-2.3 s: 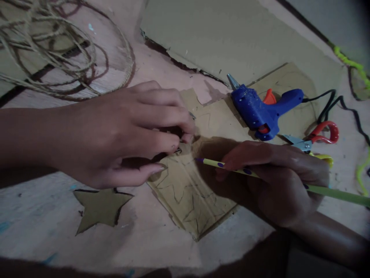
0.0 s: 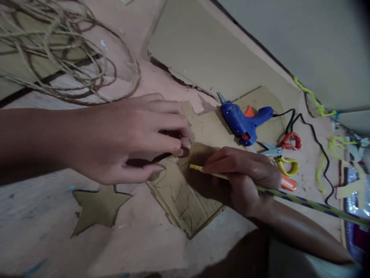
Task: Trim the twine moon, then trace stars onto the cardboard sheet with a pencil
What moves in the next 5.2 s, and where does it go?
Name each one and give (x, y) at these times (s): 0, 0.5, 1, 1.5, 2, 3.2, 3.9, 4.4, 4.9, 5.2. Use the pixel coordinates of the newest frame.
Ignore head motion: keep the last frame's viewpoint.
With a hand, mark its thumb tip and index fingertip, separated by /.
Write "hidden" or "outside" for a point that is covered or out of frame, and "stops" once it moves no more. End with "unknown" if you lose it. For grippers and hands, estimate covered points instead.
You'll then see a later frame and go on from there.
yellow-green pencil with purple dots: (263, 190) (259, 195) (269, 140) (277, 187) (263, 172) (261, 177) (260, 177) (261, 177) (265, 179) (265, 179)
left hand: (165, 155)/(173, 161) (166, 157)/(174, 161) (165, 156)/(180, 161) (165, 159)/(175, 163) (166, 161)/(179, 159) (167, 161)/(181, 159) (164, 162)/(179, 159) (165, 162)/(178, 159) (165, 164)/(179, 160) (165, 164)/(181, 161)
right hand: (220, 169)/(202, 181) (217, 173)/(200, 183) (233, 149)/(232, 130) (231, 172)/(263, 176) (268, 153)/(225, 166) (224, 167)/(211, 181) (224, 167)/(212, 182) (224, 167)/(213, 184) (222, 171)/(217, 193) (222, 172)/(216, 195)

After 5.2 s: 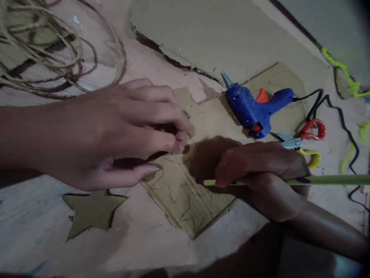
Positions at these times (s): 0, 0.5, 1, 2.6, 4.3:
yellow-green pencil with purple dots: (283, 181) (281, 180) (293, 145) hidden (248, 196)
cardboard sheet with star outlines: (214, 144) (215, 145) (213, 125) (225, 143) hidden
left hand: (161, 163)/(180, 159) (157, 182)/(178, 157) (158, 127)/(185, 113) (149, 141)/(183, 124) unknown
right hand: (228, 170)/(220, 197) (230, 166)/(219, 192) (244, 120)/(236, 125) (307, 175)/(312, 142) (192, 173)/(171, 192)

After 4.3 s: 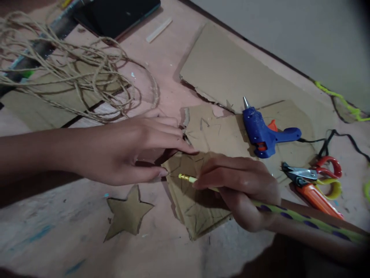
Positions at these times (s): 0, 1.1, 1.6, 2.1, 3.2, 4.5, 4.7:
yellow-green pencil with purple dots: (263, 207) (262, 208) (262, 209) (251, 208) hidden (266, 123) (263, 128)
right hand: (212, 186)/(196, 201) (216, 189)/(196, 202) (206, 193)/(193, 201) (200, 193)/(190, 205) unknown

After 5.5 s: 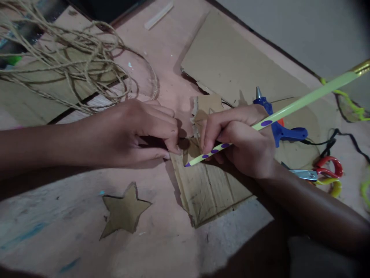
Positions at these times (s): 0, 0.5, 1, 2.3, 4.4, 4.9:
yellow-green pencil with purple dots: (272, 120) (271, 121) (287, 192) (275, 183) (296, 167) (297, 167)
cardboard sheet with star outlines: (234, 158) (233, 158) (235, 150) (234, 146) (237, 147) hidden
left hand: (175, 145)/(171, 159) (175, 144)/(171, 159) (174, 148)/(169, 160) (174, 146)/(170, 157) (184, 147)/(168, 152) unknown
right hand: (209, 141)/(208, 159) (204, 139)/(208, 158) (233, 168)/(216, 187) (224, 170)/(212, 186) (235, 158)/(228, 175) (238, 159)/(230, 175)

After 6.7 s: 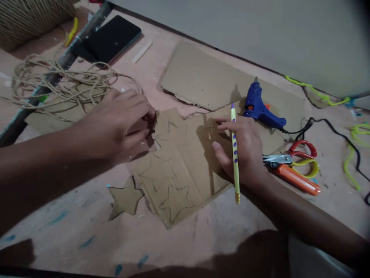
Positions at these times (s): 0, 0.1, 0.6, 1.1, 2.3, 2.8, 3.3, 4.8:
yellow-green pencil with purple dots: (235, 153) (235, 152) (258, 168) (254, 142) (273, 131) (267, 137) (241, 150) (241, 149)
cardboard sheet with star outlines: (205, 158) (204, 158) (204, 160) (210, 167) (209, 167) (210, 167) (209, 165) (207, 165)
left hand: (152, 124)/(151, 124) (143, 107)/(142, 110) (167, 118)/(161, 125) (179, 123)/(184, 117) (169, 138)/(180, 126) (170, 138)/(179, 126) (171, 138)/(180, 126) (168, 139)/(180, 126)
right hand: (214, 144)/(214, 133) (215, 143)/(214, 133) (228, 151)/(223, 143) (206, 129)/(191, 138) (237, 118)/(227, 121) (218, 124)/(243, 121) (210, 139)/(189, 153) (204, 147)/(197, 163)

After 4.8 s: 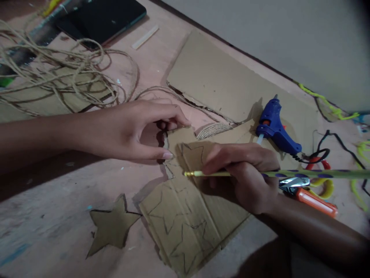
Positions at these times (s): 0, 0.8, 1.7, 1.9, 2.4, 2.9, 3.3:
yellow-green pencil with purple dots: (272, 175) (279, 199) (280, 216) (279, 215) (279, 219) (274, 208) (271, 206)
left hand: (171, 148)/(187, 133) (176, 151)/(187, 129) (173, 155)/(183, 132) (171, 156)/(183, 132) (175, 154)/(182, 134) (174, 154)/(182, 133) (177, 156)/(183, 132)
right hand: (217, 162)/(209, 184) (221, 180)/(208, 200) (227, 200)/(206, 205) (228, 190)/(207, 200) (227, 207)/(208, 206) (225, 179)/(208, 196) (222, 190)/(204, 206)

